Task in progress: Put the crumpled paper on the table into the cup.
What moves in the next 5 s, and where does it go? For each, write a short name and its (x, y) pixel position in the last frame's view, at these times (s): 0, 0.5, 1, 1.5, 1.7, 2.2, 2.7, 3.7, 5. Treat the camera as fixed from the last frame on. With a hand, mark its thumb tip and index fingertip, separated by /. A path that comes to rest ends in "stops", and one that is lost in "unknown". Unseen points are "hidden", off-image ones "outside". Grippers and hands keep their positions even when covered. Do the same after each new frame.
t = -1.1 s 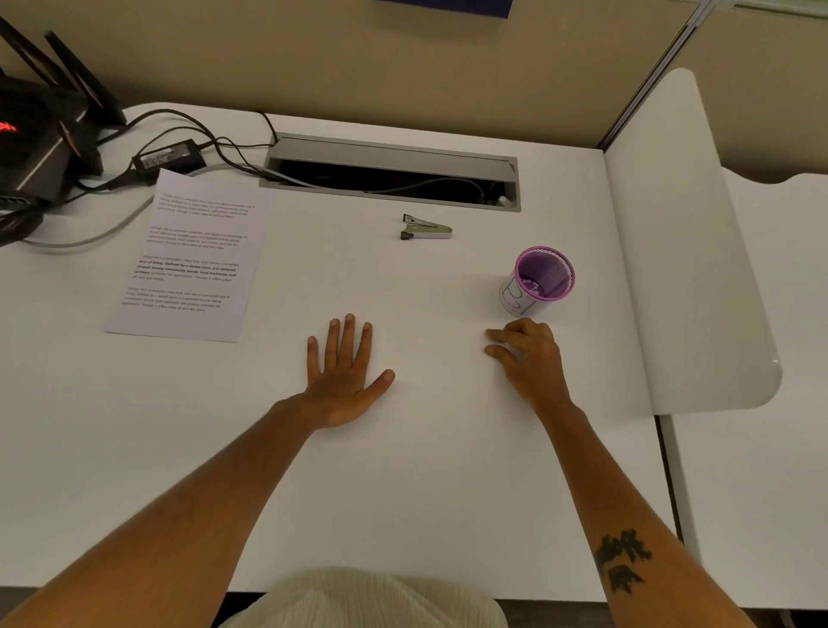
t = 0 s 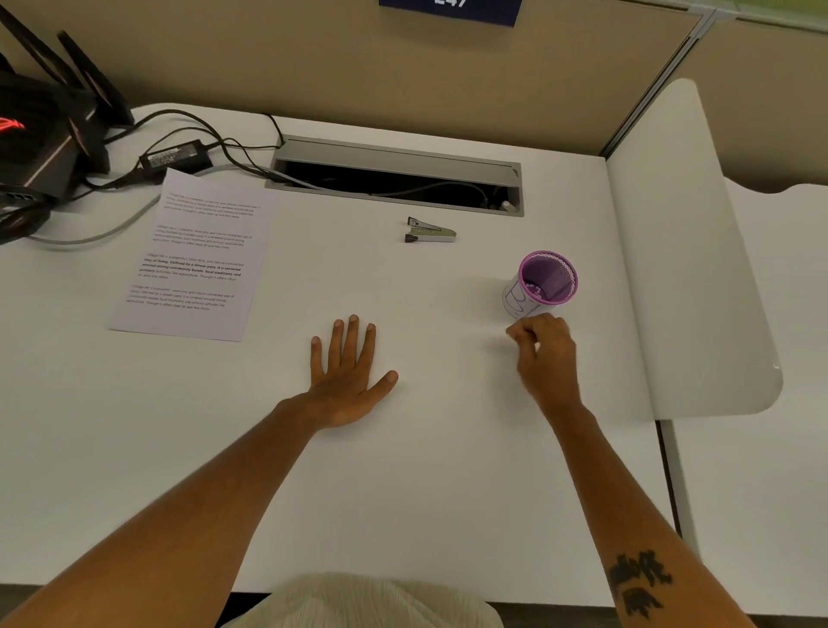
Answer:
tiny paper scrap: (508, 331) (551, 272) hidden hidden hidden hidden hidden hidden hidden
tiny paper scrap: hidden (496, 346) (496, 346) (496, 346) (496, 346) (493, 347) (532, 300) hidden hidden
tiny paper scrap: hidden hidden hidden hidden hidden hidden hidden (501, 352) (545, 289)
right hand: (523, 334)/(515, 335) (556, 270)/(562, 266) (567, 277)/(566, 266) (508, 351)/(507, 347) (497, 349)/(501, 346) (507, 358)/(501, 355) (552, 312)/(543, 317) (507, 355)/(508, 352) (566, 309)/(554, 301)

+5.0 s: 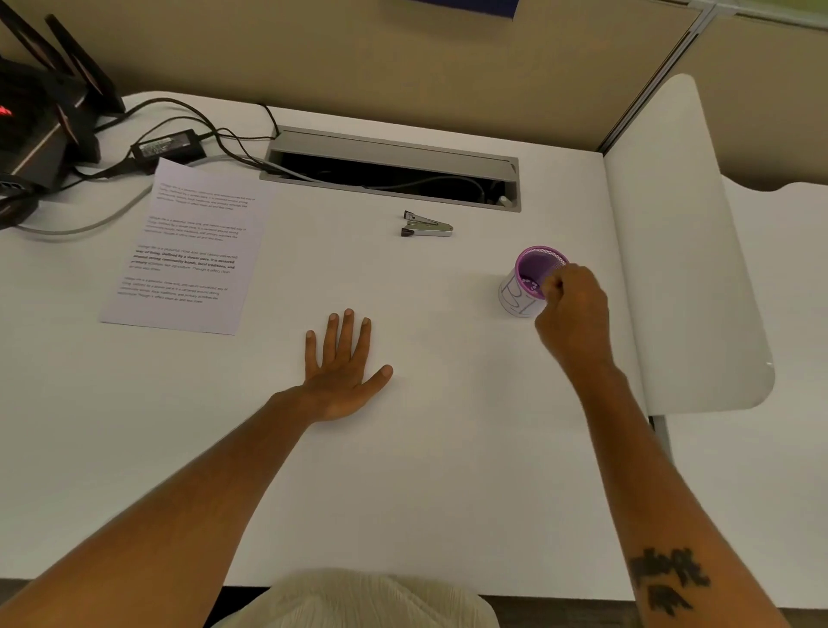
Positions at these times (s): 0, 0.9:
tiny paper scrap: (542, 285) (559, 272)
right hand: (563, 305)/(552, 297) (576, 281)/(563, 277)

